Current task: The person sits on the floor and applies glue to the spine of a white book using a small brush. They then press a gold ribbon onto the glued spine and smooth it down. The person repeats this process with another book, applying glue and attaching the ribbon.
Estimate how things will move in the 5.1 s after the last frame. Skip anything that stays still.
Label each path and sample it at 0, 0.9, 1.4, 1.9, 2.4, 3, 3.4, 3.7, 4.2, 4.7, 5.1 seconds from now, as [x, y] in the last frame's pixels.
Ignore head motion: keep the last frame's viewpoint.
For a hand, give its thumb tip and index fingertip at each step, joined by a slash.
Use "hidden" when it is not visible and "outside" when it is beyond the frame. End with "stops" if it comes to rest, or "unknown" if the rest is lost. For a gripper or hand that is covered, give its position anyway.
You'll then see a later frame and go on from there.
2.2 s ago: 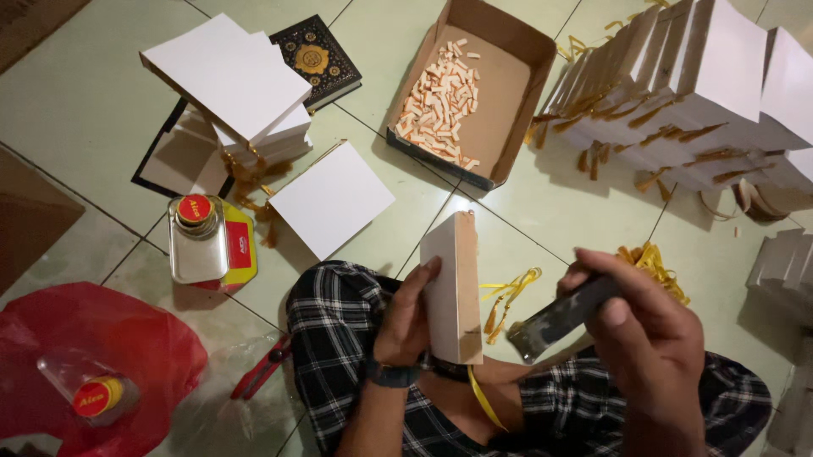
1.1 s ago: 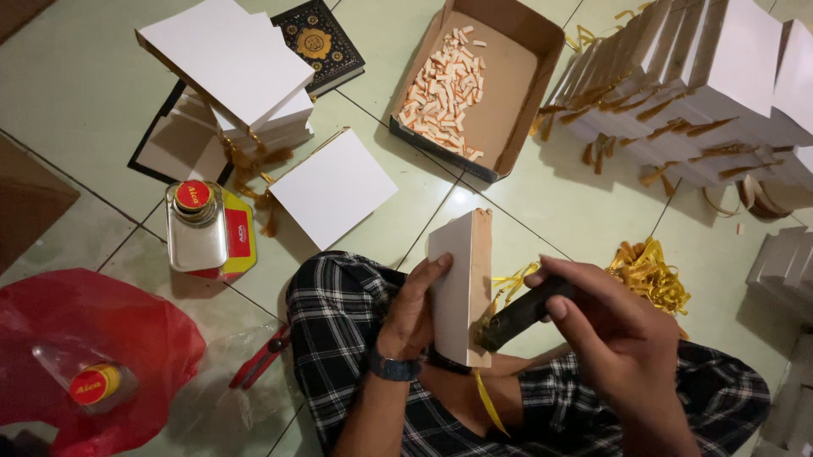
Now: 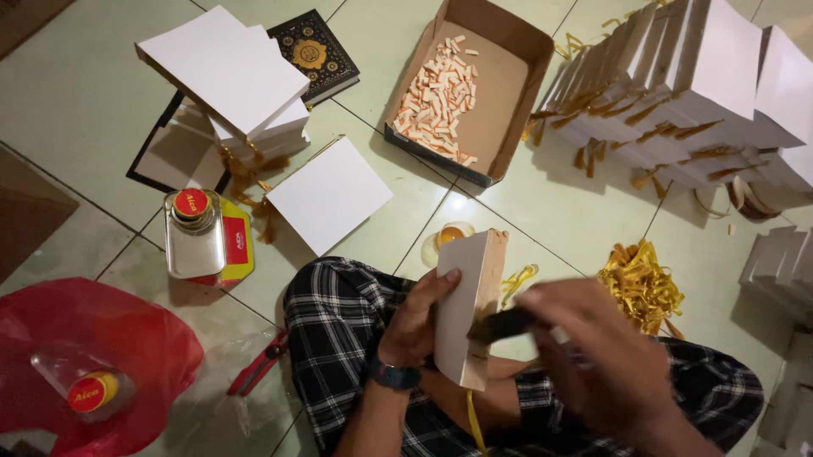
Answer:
white book block: [467, 307] [478, 327] [478, 322] [481, 340] [479, 333] [470, 296] [473, 294] [473, 289] [473, 294] [479, 323] [480, 322]
black glue spreader: [504, 325] [527, 315] [498, 371] [587, 242] [568, 277] [529, 337] [527, 338] [510, 378] [502, 385] [548, 261] [497, 372]
gold bookmark ribbon: [475, 421] [463, 435] [476, 436] [460, 441] [465, 443] [480, 409] [482, 411] [475, 403] [462, 407] [457, 435] [458, 433]
left hand: [456, 278]/[481, 272] [469, 295]/[488, 284] [469, 294]/[485, 282] [472, 303]/[491, 287] [470, 298]/[483, 286] [461, 275]/[477, 270] [463, 274]/[479, 271] [460, 271]/[484, 272] [461, 277]/[480, 276] [470, 292]/[485, 284] [471, 293]/[488, 283]
right hand: [544, 332]/[527, 304] [567, 321]/[561, 299] outside/[516, 409] [622, 259]/[626, 236] [609, 314]/[607, 298] [557, 393]/[552, 378] [565, 395]/[556, 371] [551, 436]/[546, 412] [546, 423]/[538, 404] [583, 289]/[572, 317] [527, 389]/[510, 395]

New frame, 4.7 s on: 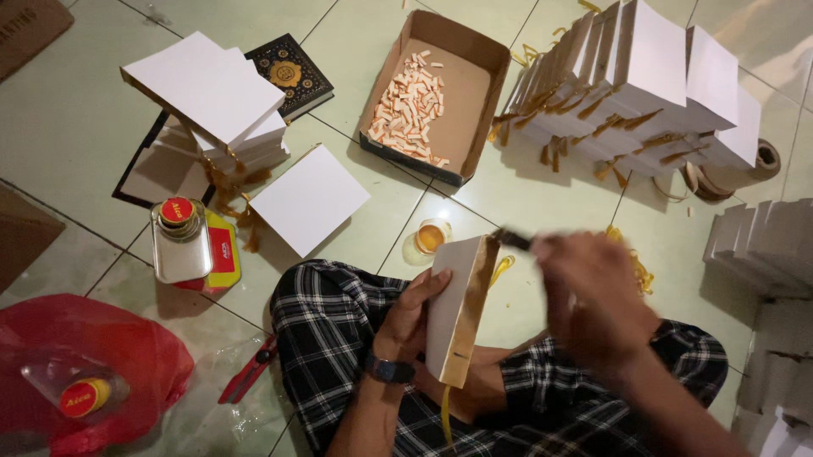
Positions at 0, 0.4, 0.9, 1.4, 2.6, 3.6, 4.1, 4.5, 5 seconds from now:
white book block: [460, 308] [461, 307] [463, 314] [462, 306] [461, 308] [450, 282] [446, 276] [452, 279] [453, 283]
black glue spreader: [514, 240] [475, 344] [510, 312] [526, 233] [479, 360] [525, 352] [478, 398] [489, 373] [503, 337]
gold bookmark ribbon: [446, 415] [447, 414] [449, 415] [451, 408] [445, 416] [449, 383] [447, 368] [459, 346] [467, 332]
left hand: [450, 279]/[464, 272] [451, 280]/[467, 272] [453, 282]/[467, 270] [452, 278]/[465, 271] [451, 282]/[469, 276] [438, 264]/[463, 272] [433, 261]/[460, 260] [439, 265]/[459, 260] [442, 267]/[460, 262]
right hand: [546, 262]/[540, 290] [503, 356]/[488, 362] [553, 323]/[536, 329] [557, 249]/[556, 249] [516, 377]/[514, 401] [573, 391]/[574, 374] [513, 454]/[507, 416] [508, 434]/[519, 416] [529, 383]/[536, 369]

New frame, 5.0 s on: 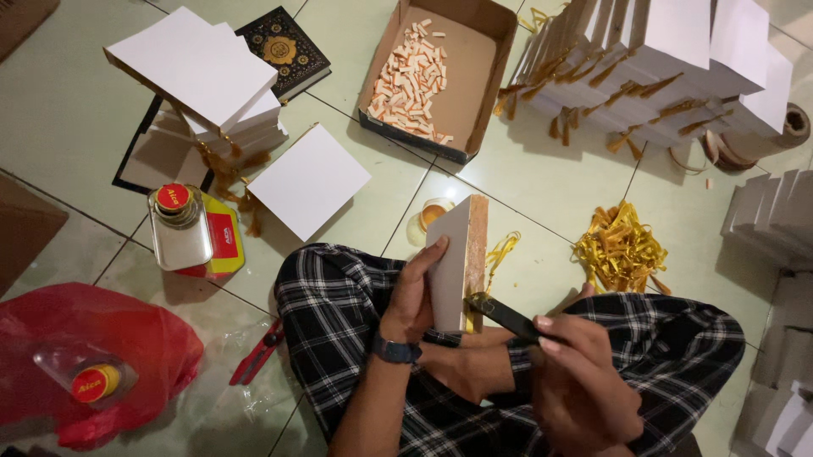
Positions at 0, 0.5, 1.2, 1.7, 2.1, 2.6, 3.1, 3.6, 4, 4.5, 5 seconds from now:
white book block: [457, 263] [462, 274] [456, 262] [458, 265] [460, 270] [462, 271] [462, 274] [464, 277] [460, 271] [465, 291] [364, 274]
black glue spreader: [508, 317] [514, 288] [496, 322] [497, 300] [503, 279] [528, 250] [530, 234] [517, 249] [489, 305] [547, 166] [479, 222]
gold bookmark ribbon: [471, 312] [481, 309] [470, 295] [472, 297] [472, 310] [477, 310] [478, 314] [471, 312] [466, 303] [459, 331] [359, 316]
left hand: [446, 246]/[464, 241] [450, 255]/[457, 249] [445, 248]/[459, 240] [447, 248]/[460, 244] [448, 252]/[459, 246] [450, 253]/[459, 243] [452, 256]/[460, 244] [453, 255]/[469, 249] [447, 251]/[464, 243] [451, 262]/[462, 258] [352, 255]/[372, 243]
right hand: [535, 363]/[542, 349] [543, 326]/[533, 308] [531, 361]/[513, 336] [530, 299]/[519, 286] [539, 275]/[529, 271] [551, 273]/[545, 261] [552, 244]/[551, 241] [545, 249]/[543, 234] [525, 306]/[509, 292] [575, 169]/[575, 161] [495, 251]/[490, 243]

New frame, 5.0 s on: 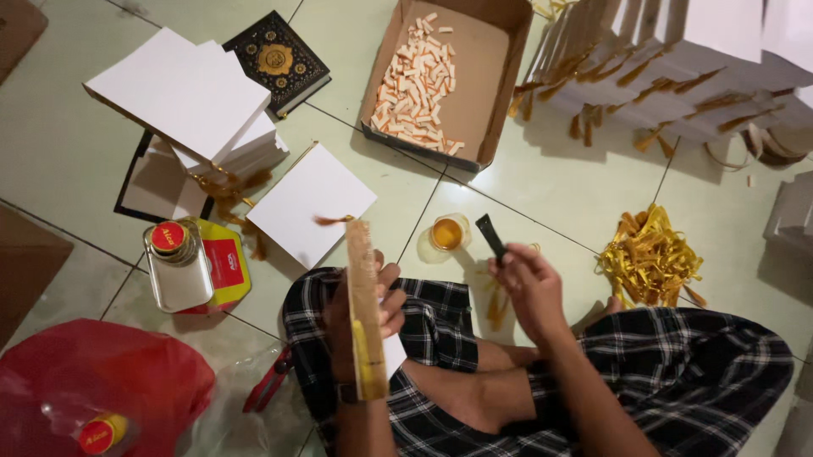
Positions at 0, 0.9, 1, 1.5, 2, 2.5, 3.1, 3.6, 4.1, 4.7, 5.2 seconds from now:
white book block: [367, 311] [406, 316] [406, 315] [415, 316] [418, 319] [405, 323] [407, 316] [457, 349] [470, 365] stops
black glue spreader: [492, 239] [470, 256] stops
gold bookmark ribbon: [363, 358] [408, 361] [409, 362] [420, 364] [426, 368] [413, 370] [414, 361] [452, 396] [463, 421] [470, 426] [472, 429]
small orange-and-white headband strip: hidden hidden hidden hidden hidden [450, 141] [450, 141] [534, 279] [518, 322] [517, 326] [536, 345]
left hand: [354, 292]/[375, 276] [383, 278]/[411, 280] [384, 278]/[411, 281] [392, 279]/[417, 269] [403, 277]/[416, 266] [384, 287]/[411, 268] [388, 286]/[406, 272] [444, 304]/[465, 292] [459, 326]/[474, 294] [466, 332]/[485, 300] [469, 336]/[483, 305]
right hand: [509, 268]/[504, 260] [472, 280]/[473, 268] [470, 280]/[470, 266] [471, 284]/[477, 271] [463, 284]/[478, 265] [466, 151]/[465, 147] [447, 130]/[450, 136] [544, 294]/[537, 291] [535, 336]/[533, 329] [529, 336]/[531, 332] [541, 353]/[533, 337]

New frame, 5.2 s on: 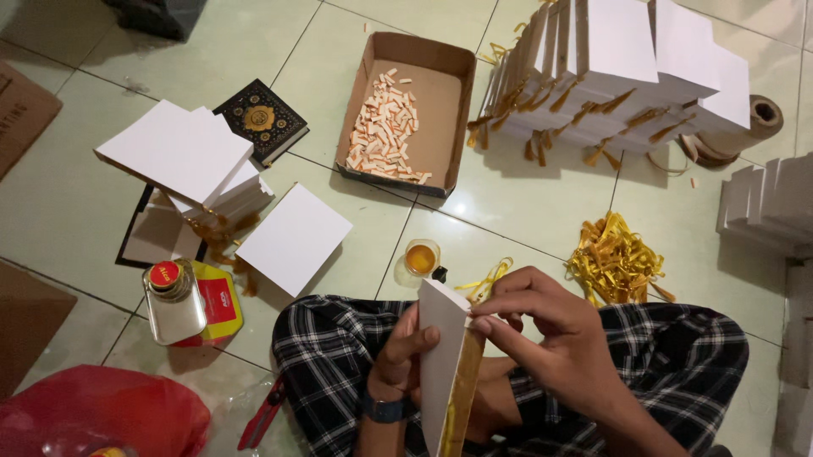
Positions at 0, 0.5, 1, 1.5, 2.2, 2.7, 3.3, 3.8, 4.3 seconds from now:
white book block: [448, 368] [454, 365] [461, 337] [474, 347] [472, 346] [469, 344] [469, 344] [464, 339] [404, 314]
gold bookmark ribbon: [450, 428] [476, 363] [502, 296] [509, 305] [507, 303] [502, 301] [502, 301] [496, 294] [429, 268]
left hand: [437, 338]/[453, 312] [441, 361]/[439, 311] [466, 341]/[460, 350] [440, 350]/[452, 336] [447, 362]/[441, 349] [444, 363]/[436, 354] [438, 359]/[444, 353] [433, 353]/[445, 349] [388, 330]/[388, 324]
right hand: [483, 330]/[475, 317] [493, 350]/[483, 340] [528, 342]/[532, 287] [540, 337]/[526, 299] [538, 335]/[521, 297] [518, 346]/[520, 297] [516, 341]/[516, 295] [507, 323]/[505, 285] [455, 249]/[464, 193]

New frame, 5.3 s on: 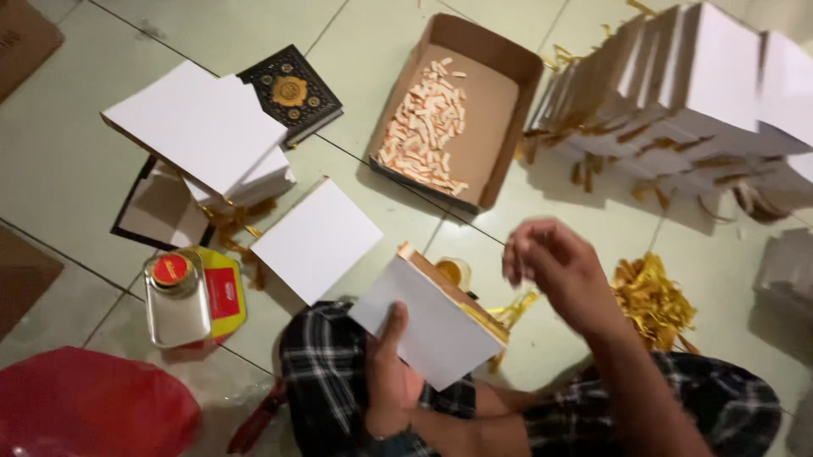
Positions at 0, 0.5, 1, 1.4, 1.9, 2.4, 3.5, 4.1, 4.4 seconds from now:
white book block: [429, 317] [460, 329] [467, 336] [468, 336] [473, 337] [475, 341] [480, 342] [490, 356] [492, 365]
gold bookmark ribbon: [484, 322] [485, 343] [490, 351] [492, 352] [498, 352] [501, 356] [498, 343] [504, 336] [504, 330]
small orange-and-white headband strip: [405, 250] [448, 251] [459, 256] [459, 257] [466, 259] [473, 264] [481, 263] [504, 280] [501, 290]
small orange-and-white headband strip: hidden [560, 402] [571, 450] [575, 427] [555, 433] [542, 430] [510, 377] [510, 357] [508, 346]
left hand: [402, 316]/[396, 302] [435, 320]/[459, 310] [444, 329]/[465, 312] [446, 326]/[468, 313] [450, 330]/[466, 309] [455, 332]/[469, 307] [464, 328]/[482, 315] [481, 338]/[514, 349] [480, 344]/[510, 343]
right hand: [518, 247]/[514, 254] [563, 424]/[555, 411] outside [585, 444]/[569, 419] [571, 444]/[559, 446] [562, 448]/[542, 441] [552, 435]/[564, 409] [530, 422]/[522, 401] [534, 404]/[520, 385]

